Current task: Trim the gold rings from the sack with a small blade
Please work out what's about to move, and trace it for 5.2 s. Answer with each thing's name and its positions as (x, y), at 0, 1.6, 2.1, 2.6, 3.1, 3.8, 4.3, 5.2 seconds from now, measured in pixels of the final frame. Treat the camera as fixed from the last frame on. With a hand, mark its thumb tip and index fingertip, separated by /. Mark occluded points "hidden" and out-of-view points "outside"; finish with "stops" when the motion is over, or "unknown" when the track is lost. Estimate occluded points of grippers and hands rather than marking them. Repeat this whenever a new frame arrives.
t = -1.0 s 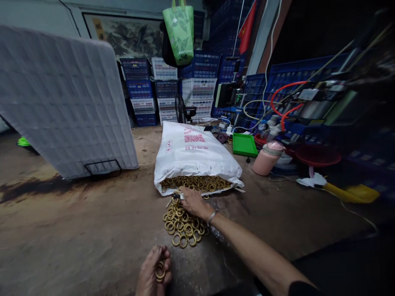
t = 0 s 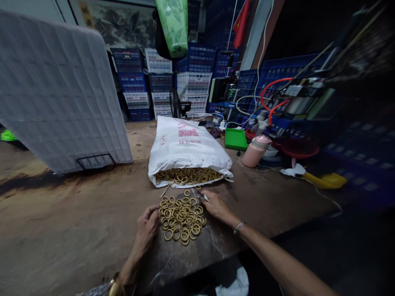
small blade with white-wrapped handle: (203, 197) (188, 246) (192, 251) (196, 250) (188, 265) (187, 188) (187, 189) (193, 255)
handful of gold rings: hidden (178, 251) (180, 263) (184, 265) (183, 267) (168, 292) (166, 284) (182, 265)
left hand: (162, 210)/(160, 208) (181, 254)/(180, 256) (182, 267)/(185, 269) (183, 266)/(184, 279) (185, 270)/(184, 281) (172, 264)/(175, 259) (167, 255)/(170, 270) (186, 268)/(186, 274)
right hand: (202, 198)/(201, 200) (187, 252)/(182, 251) (182, 252)/(187, 268) (189, 251)/(188, 262) (196, 272)/(186, 264) (188, 191)/(188, 188) (189, 192)/(189, 190) (182, 255)/(189, 265)

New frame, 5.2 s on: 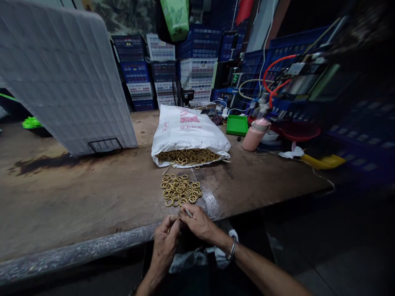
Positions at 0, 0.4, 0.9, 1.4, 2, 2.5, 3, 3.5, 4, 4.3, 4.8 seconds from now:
small blade with white-wrapped handle: (188, 213) (188, 212) (179, 221) (187, 194) (172, 171) (173, 169) (176, 195) (180, 203) (179, 203) (174, 213) (173, 213)
handful of gold rings: (178, 219) (176, 218) (171, 223) (171, 222) (155, 233) (156, 224) (162, 205) (171, 210) (171, 213) (166, 212) (165, 216)
left hand: (181, 220)/(181, 226) (173, 217)/(175, 226) (173, 218)/(173, 227) (169, 221)/(171, 230) (157, 214)/(161, 215) (158, 205)/(160, 212) (167, 204)/(167, 204) (174, 215)/(174, 212) (170, 211)/(170, 221) (168, 210)/(168, 216) (168, 213)/(169, 220)
right hand: (178, 212)/(184, 220) (183, 213)/(182, 218) (188, 226)/(178, 221) (193, 200)/(186, 196) (173, 175)/(172, 172) (173, 174)/(173, 174) (167, 201)/(171, 202) (172, 203)/(175, 210) (172, 201)/(175, 212) (182, 218)/(173, 215) (182, 218)/(173, 213)

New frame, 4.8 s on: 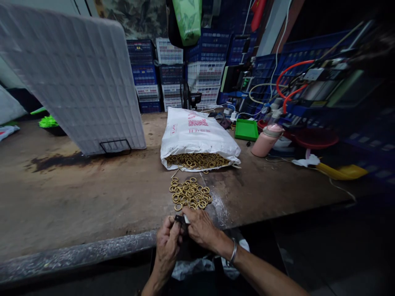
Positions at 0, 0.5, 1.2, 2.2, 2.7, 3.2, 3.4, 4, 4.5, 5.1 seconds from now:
small blade with white-wrapped handle: (183, 219) (180, 204) (177, 175) (170, 210) (180, 212) (193, 211) (195, 210) (196, 214) (187, 223) (188, 224)
handful of gold rings: (177, 221) (180, 229) (159, 235) (154, 223) (165, 224) (178, 225) (179, 223) (185, 223) (181, 227) (180, 229)
left hand: (180, 219)/(180, 226) (178, 231)/(178, 237) (158, 218)/(164, 221) (158, 214)/(160, 224) (169, 221)/(170, 230) (181, 219)/(182, 227) (186, 218)/(186, 226) (184, 221)/(183, 230) (181, 224)/(181, 233) (183, 227)/(183, 238)
right hand: (192, 224)/(183, 218) (189, 206)/(184, 204) (178, 177)/(178, 176) (159, 213)/(167, 217) (167, 218)/(176, 220) (180, 216)/(185, 219) (184, 213)/(187, 217) (186, 214)/(187, 220) (194, 230)/(185, 228) (194, 230)/(185, 227)

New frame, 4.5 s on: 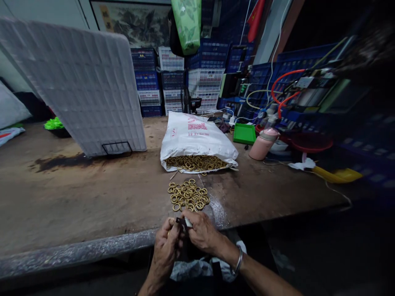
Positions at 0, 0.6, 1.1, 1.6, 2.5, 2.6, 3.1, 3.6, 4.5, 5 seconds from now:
small blade with white-wrapped handle: (185, 222) (185, 223) (195, 177) (196, 176) (182, 215) (183, 216) (189, 215) (194, 213) (185, 220) (183, 222)
handful of gold rings: (178, 224) (177, 226) (173, 243) (169, 239) (167, 221) (167, 221) (177, 224) (182, 221) (178, 221) (177, 225)
left hand: (178, 222)/(178, 231) (180, 224)/(180, 235) (175, 220)/(182, 229) (171, 221)/(176, 226) (167, 215)/(170, 225) (168, 216)/(170, 227) (177, 223)/(182, 229) (182, 220)/(182, 224) (179, 218)/(180, 226) (179, 226)/(178, 236)
right hand: (191, 228)/(182, 226) (191, 228)/(182, 226) (198, 180)/(197, 179) (197, 178)/(196, 179) (173, 218)/(173, 216) (174, 219)/(174, 218) (177, 216)/(182, 224) (185, 211)/(188, 221) (191, 226)/(182, 222) (191, 222)/(185, 220)

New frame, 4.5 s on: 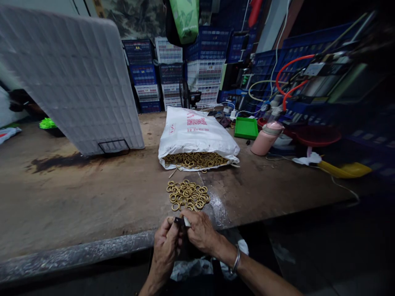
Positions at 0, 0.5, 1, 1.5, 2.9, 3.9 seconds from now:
small blade with white-wrapped handle: (183, 221) (181, 223) (173, 209) (172, 207) (188, 199) (184, 211)
handful of gold rings: (177, 223) (174, 228) (161, 247) (158, 238) (177, 206) (176, 216)
left hand: (177, 220)/(178, 227) (176, 229)/(176, 239) (162, 226)/(167, 230) (159, 221)/(162, 222) (177, 205)/(179, 211) (178, 217)/(177, 226)
right hand: (190, 227)/(180, 223) (190, 223)/(184, 221) (181, 212)/(176, 206) (179, 210)/(173, 204) (180, 196)/(180, 206) (194, 212)/(189, 210)

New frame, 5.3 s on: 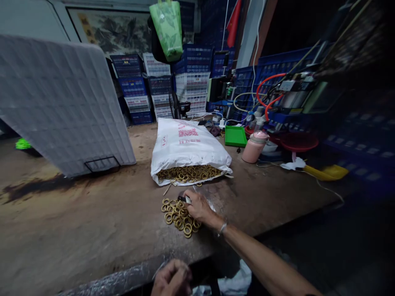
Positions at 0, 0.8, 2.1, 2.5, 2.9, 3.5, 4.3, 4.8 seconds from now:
small blade with white-wrapped handle: (185, 199) (189, 232) (191, 214) (177, 193) (175, 194) (184, 205) (181, 219) (173, 233)
handful of gold rings: hidden (180, 240) (182, 245) (171, 245) (166, 256) (176, 223) (170, 231) (165, 237)
left hand: (181, 255)/(185, 262) (181, 243)/(181, 240) (180, 248)/(182, 256) (171, 243)/(173, 240) (167, 238)/(170, 244) (178, 229)/(177, 220) (171, 232)/(172, 237) (166, 233)/(168, 236)
right hand: (188, 204)/(184, 200) (180, 231)/(189, 242) (198, 218)/(191, 213) (181, 197)/(179, 197) (180, 198)/(179, 197) (179, 216)/(175, 215) (171, 224)/(174, 231) (181, 237)/(175, 233)

